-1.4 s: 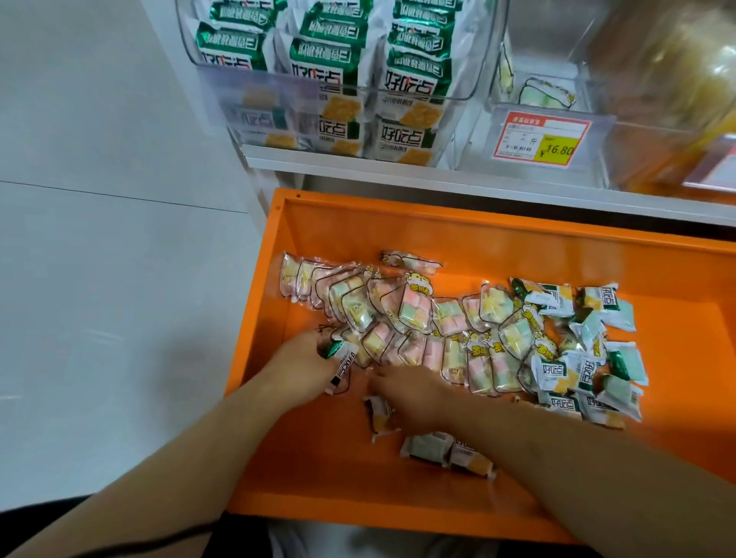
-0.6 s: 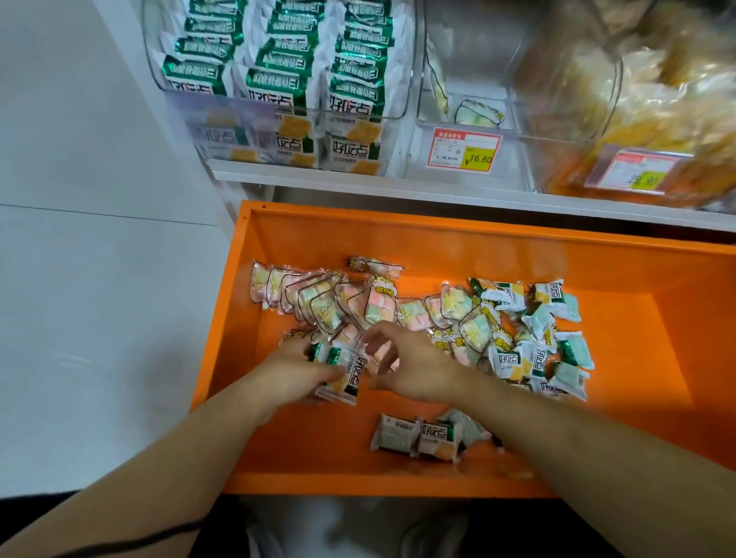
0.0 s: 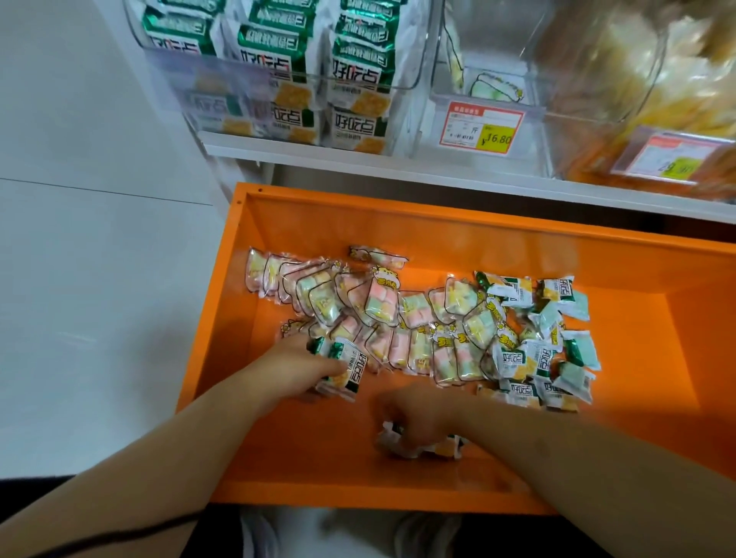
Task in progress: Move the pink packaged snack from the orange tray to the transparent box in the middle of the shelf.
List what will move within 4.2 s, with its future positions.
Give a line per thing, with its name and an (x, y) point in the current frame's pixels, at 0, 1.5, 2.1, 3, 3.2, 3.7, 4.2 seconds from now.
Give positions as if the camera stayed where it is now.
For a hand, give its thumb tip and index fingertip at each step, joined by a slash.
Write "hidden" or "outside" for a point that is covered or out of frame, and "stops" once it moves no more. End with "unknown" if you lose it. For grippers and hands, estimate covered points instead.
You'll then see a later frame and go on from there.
green and white biscuit packets: (342, 366) (440, 186) (420, 150) (430, 148) (420, 176) (401, 140) outside
left hand: (350, 364)/(336, 353) (506, 146)/(502, 164) (518, 169)/(460, 118) (448, 152)/(399, 82) (431, 215)/(413, 77) (389, 153)/(386, 36) outside
right hand: (404, 445)/(388, 418) (489, 180)/(531, 48) (441, 200)/(455, 128) (423, 207)/(459, 86) (431, 235)/(449, 92) (395, 166)/(413, 18) outside

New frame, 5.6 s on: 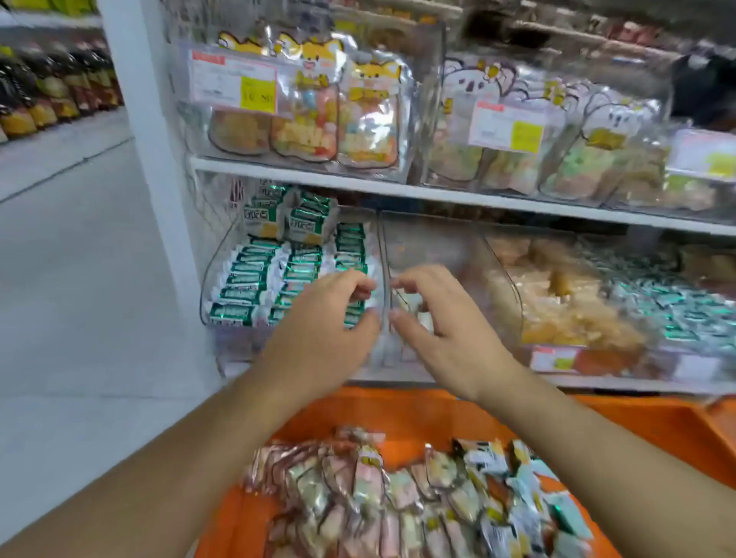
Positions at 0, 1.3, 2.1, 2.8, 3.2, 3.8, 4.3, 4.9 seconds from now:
green and white biscuit packets: hidden (503, 526) (440, 532) (426, 502) (436, 432) (427, 402) (433, 396) (442, 405)
left hand: (376, 303)/(378, 281) (472, 538)/(465, 526) (453, 545)/(408, 505) (440, 502)/(394, 475) (438, 429)/(423, 394) (392, 404)/(424, 402) (438, 395)/(438, 377) (430, 403)/(430, 379)
right hand: (392, 310)/(389, 289) (492, 538)/(500, 509) (474, 526)/(476, 540) outside/(473, 547) (500, 434)/(498, 383) (450, 412)/(446, 365) (448, 402)/(427, 390) (449, 433)/(452, 367)

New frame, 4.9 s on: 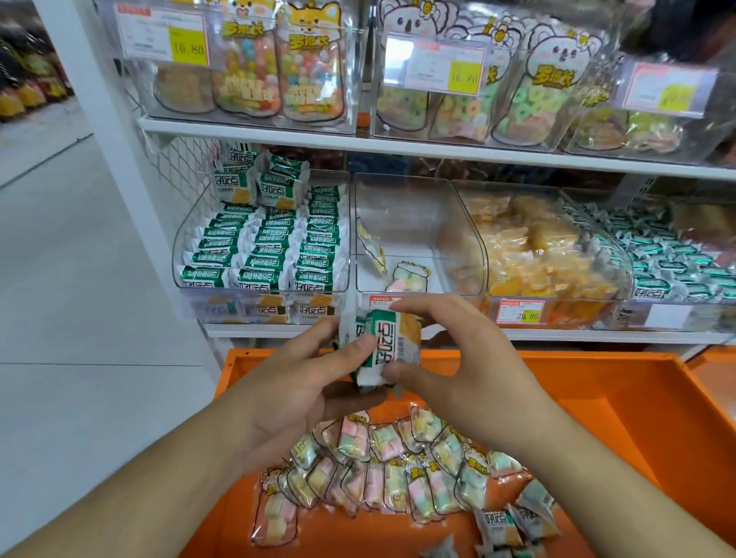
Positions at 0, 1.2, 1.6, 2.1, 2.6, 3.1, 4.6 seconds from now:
green and white biscuit packets: (383, 345) (388, 340) (402, 326) (409, 321) (402, 325) (408, 321) (300, 232)
left hand: (369, 343)/(378, 324) (378, 349)/(379, 313) (360, 346)/(365, 295) (357, 342)/(353, 309) (337, 335)/(328, 292) (322, 316)/(320, 290) (297, 258)/(295, 217)
right hand: (387, 369)/(391, 310) (384, 360)/(394, 320) (417, 360)/(414, 323) (430, 346)/(415, 318) (425, 358)/(406, 321) (431, 350)/(417, 308) (290, 263)/(296, 202)

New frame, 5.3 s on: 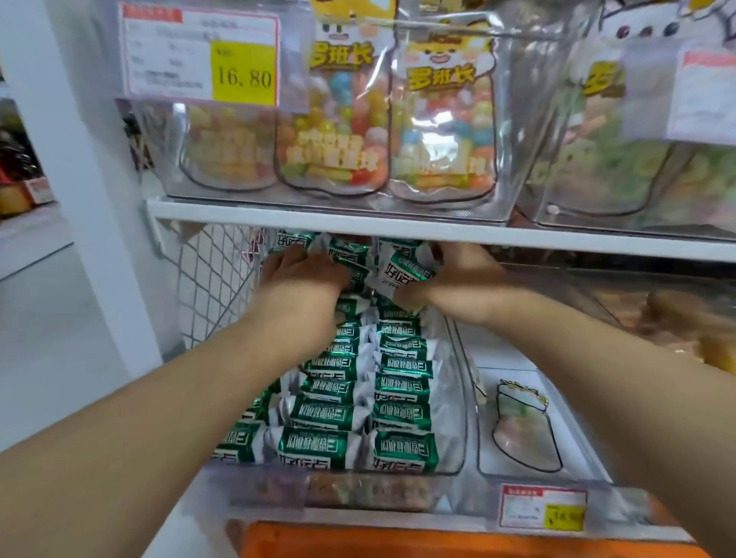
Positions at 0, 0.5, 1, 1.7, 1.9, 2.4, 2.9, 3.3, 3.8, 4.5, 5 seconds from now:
green and white biscuit packets: (348, 265) (356, 276) (349, 274) (350, 253) (351, 253) (348, 248) (350, 248) (359, 257) (359, 283) (354, 274) (355, 264)
green and white biscuit packets: (401, 274) (404, 274) (403, 282) (410, 287) (412, 287) (401, 293) (402, 293) (403, 282) (401, 279) (397, 281) (404, 279)
left hand: (336, 311)/(341, 280) (327, 294)/(349, 229) (325, 297)/(337, 247) (373, 302)/(394, 234) (378, 304)/(398, 235) (378, 303)/(385, 258) (379, 296)/(379, 255) (374, 297)/(356, 258) (365, 262)/(361, 267) (350, 277)/(360, 243) (357, 294)/(354, 252)
right hand: (393, 296)/(408, 240) (390, 304)/(407, 250) (399, 310)/(397, 248) (400, 307)/(410, 236) (403, 307)/(402, 238) (415, 260)/(422, 262) (415, 270)/(421, 266) (392, 300)/(393, 255) (392, 299)/(392, 257) (390, 292)/(397, 239) (397, 300)/(397, 241)

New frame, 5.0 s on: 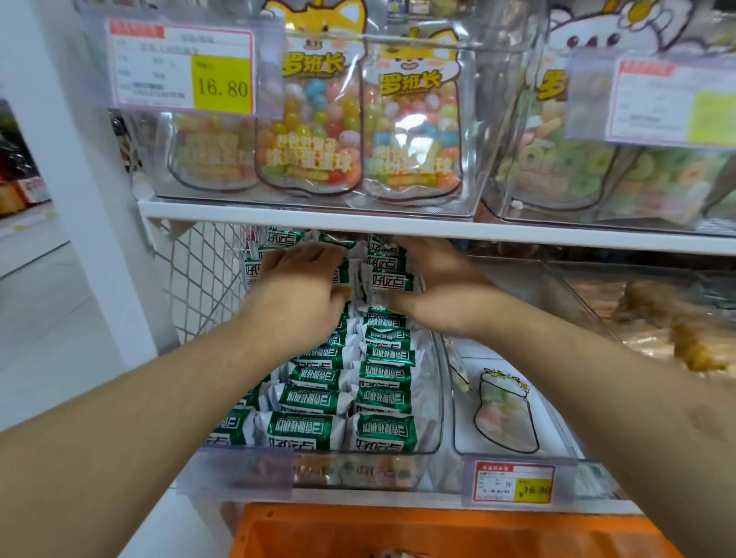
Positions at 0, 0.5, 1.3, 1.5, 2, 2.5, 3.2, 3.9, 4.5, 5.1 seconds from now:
green and white biscuit packets: (342, 259) (329, 269) stops
left hand: (343, 288)/(340, 248) (521, 550)/(513, 462) outside outside outside outside outside outside outside outside
right hand: (382, 293)/(381, 237) (592, 535)/(577, 464) outside outside outside outside outside outside outside outside

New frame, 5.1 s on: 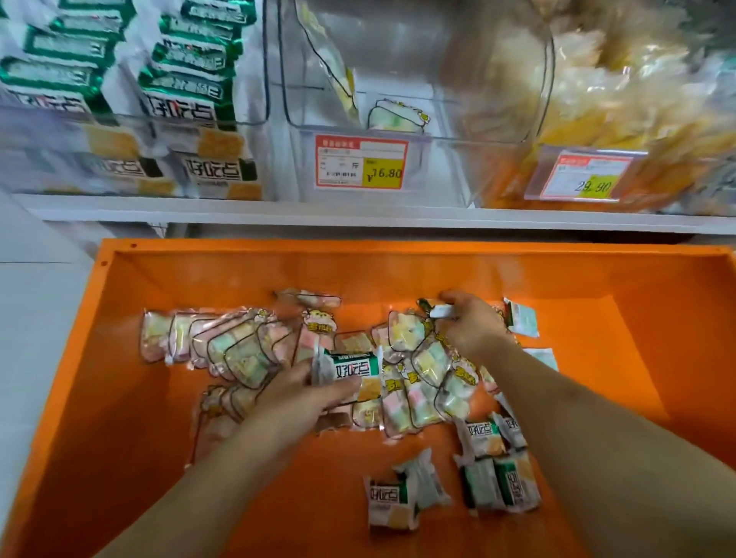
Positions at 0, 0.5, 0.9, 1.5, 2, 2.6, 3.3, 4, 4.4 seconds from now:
green and white biscuit packets: (351, 374) (319, 354) (215, 345) outside outside hidden outside outside outside
left hand: (375, 377)/(348, 370) (339, 368)/(311, 348) (206, 392)/(193, 347) unknown
right hand: (440, 323)/(440, 296) (409, 341)/(396, 316) (430, 400)/(319, 348) unknown

